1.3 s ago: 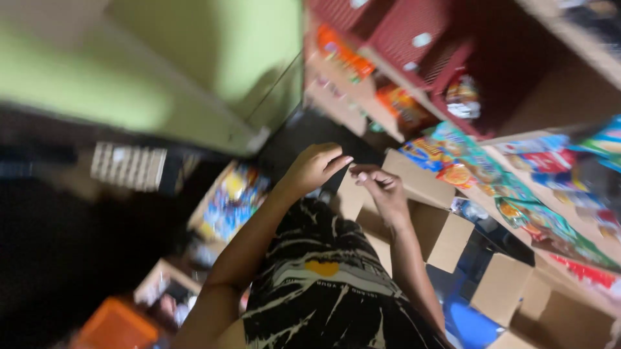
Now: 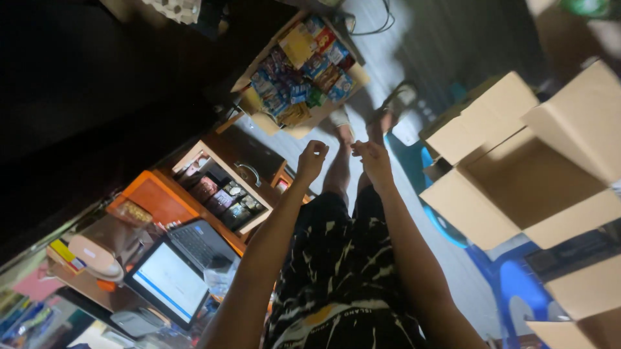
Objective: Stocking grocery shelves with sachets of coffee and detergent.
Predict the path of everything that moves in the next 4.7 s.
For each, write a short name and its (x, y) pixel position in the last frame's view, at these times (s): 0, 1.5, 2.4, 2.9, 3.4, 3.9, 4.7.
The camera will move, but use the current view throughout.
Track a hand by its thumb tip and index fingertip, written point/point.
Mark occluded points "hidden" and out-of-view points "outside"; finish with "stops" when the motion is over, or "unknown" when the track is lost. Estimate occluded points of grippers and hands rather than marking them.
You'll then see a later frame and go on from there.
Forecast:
blue Bear Brand choco sachet strip: (277, 85) (277, 85) (277, 85) (277, 85) (330, 51) (323, 53) (295, 78)
brown and yellow coffee sachet strip: hidden hidden (288, 53) (299, 43) stops
left hand: (327, 145)/(323, 146) (340, 61)/(334, 69) (273, 80)/(277, 75) (336, 72)/(323, 62) (330, 70)/(329, 68) (319, 79)/(322, 73) (280, 113)/(281, 113)
right hand: (359, 143)/(353, 145) (360, 118)/(359, 115) (358, 118)/(357, 116) (357, 120)/(356, 119) (360, 123)/(359, 119) (358, 122)/(357, 120) (348, 136)/(347, 132)

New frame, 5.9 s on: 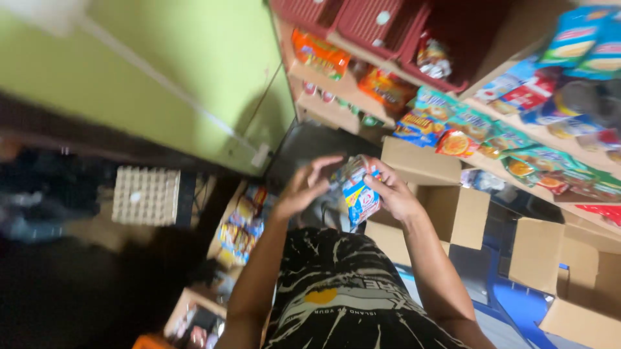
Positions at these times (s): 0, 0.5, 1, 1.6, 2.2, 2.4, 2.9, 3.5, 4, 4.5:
blue Bear Brand choco sachet strip: (357, 192) (344, 172) (359, 173) (349, 162) (347, 158) (348, 166) (351, 160) (339, 128) (300, 109) (351, 153)
left hand: (330, 182)/(339, 162) (328, 154)/(338, 139) (345, 165)/(366, 151) (350, 166)/(353, 149) (345, 161)/(352, 149) (345, 162)/(349, 149) (350, 177)/(341, 155) (339, 145)/(330, 131) (285, 114)/(286, 102) (341, 157)/(333, 148)
right hand: (363, 179)/(355, 167) (355, 188)/(351, 171) (374, 170)/(372, 165) (363, 161)/(361, 155) (358, 159)/(367, 150) (356, 160)/(363, 147) (379, 143)/(379, 144) (393, 135)/(385, 130) (359, 179)/(338, 184) (376, 157)/(365, 138)

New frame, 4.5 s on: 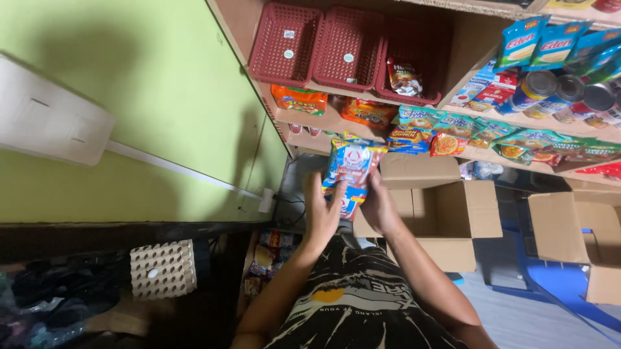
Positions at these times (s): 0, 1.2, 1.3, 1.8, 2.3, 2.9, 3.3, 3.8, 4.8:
blue Bear Brand choco sachet strip: (349, 176) (376, 173) (378, 173) (408, 9) outside outside outside outside hidden
left hand: (342, 182)/(332, 175) (389, 191)/(366, 147) (391, 189)/(367, 143) (415, 48)/outside outside outside outside (406, 65)/(408, 28) (312, 230)/(315, 231)
right hand: (374, 175)/(360, 158) (391, 145)/(394, 128) (394, 145)/(396, 126) (426, 135)/(425, 110) (424, 132)/(429, 109) (405, 131)/(408, 110) (408, 132)/(409, 112) (408, 140)/(403, 125) (318, 221)/(316, 226)

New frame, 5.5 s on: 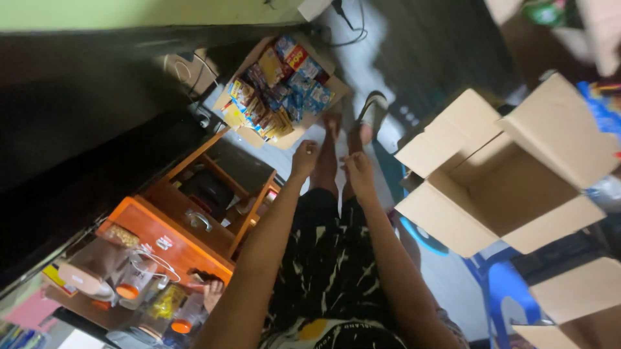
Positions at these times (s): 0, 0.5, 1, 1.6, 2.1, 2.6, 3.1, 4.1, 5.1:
blue Bear Brand choco sachet strip: (278, 97) (278, 97) (297, 76) (263, 132) (246, 220) outside hidden hidden hidden
left hand: (317, 146)/(314, 143) (314, 102)/(306, 97) (296, 85)/(290, 92) (258, 134)/(257, 133) (243, 185)/(236, 190) (335, 328)/(301, 336) (428, 324)/(468, 262) outside outside
right hand: (346, 156)/(346, 160) (348, 145)/(348, 141) (349, 143)/(350, 139) (329, 152)/(326, 147) (324, 149)/(307, 151) (370, 173)/(385, 137) outside outside outside

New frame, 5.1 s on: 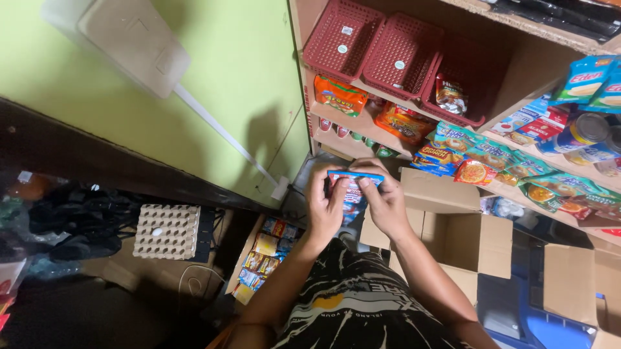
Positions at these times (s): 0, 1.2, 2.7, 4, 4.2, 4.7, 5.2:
blue Bear Brand choco sachet strip: (353, 191) (305, 165) (346, 172) (335, 178) (334, 184) (342, 182) (337, 191)
left hand: (346, 178)/(338, 170) (298, 161)/(287, 149) (352, 175)/(334, 158) (342, 185)/(321, 156) (336, 190)/(320, 164) (345, 189)/(327, 165) (335, 188)/(330, 174)
right hand: (359, 181)/(352, 174) (387, 171)/(372, 188) (359, 159)/(366, 156) (350, 192)/(344, 170) (345, 200)/(342, 179) (363, 182)/(355, 172) (385, 176)/(381, 156)

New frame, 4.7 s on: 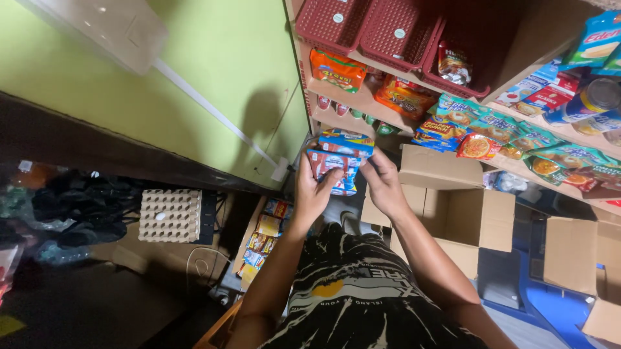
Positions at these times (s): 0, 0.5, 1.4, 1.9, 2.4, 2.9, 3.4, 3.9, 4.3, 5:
blue Bear Brand choco sachet strip: (339, 162) (333, 171) (381, 144) (422, 105) outside outside outside hidden hidden hidden
left hand: (341, 169)/(322, 145) (332, 169)/(325, 154) (385, 172)/(365, 128) (421, 114)/(401, 56) outside outside outside (428, 102)/(421, 107) (362, 160)/(360, 165) (329, 263)/(323, 256)
right hand: (360, 161)/(352, 151) (382, 154)/(378, 134) (395, 130)/(396, 112) (470, 107)/(468, 77) (518, 89)/(527, 61) (499, 82)/(504, 60) (490, 79)/(490, 61) (451, 124)/(442, 116) (402, 166)/(395, 166) (336, 246)/(331, 237)

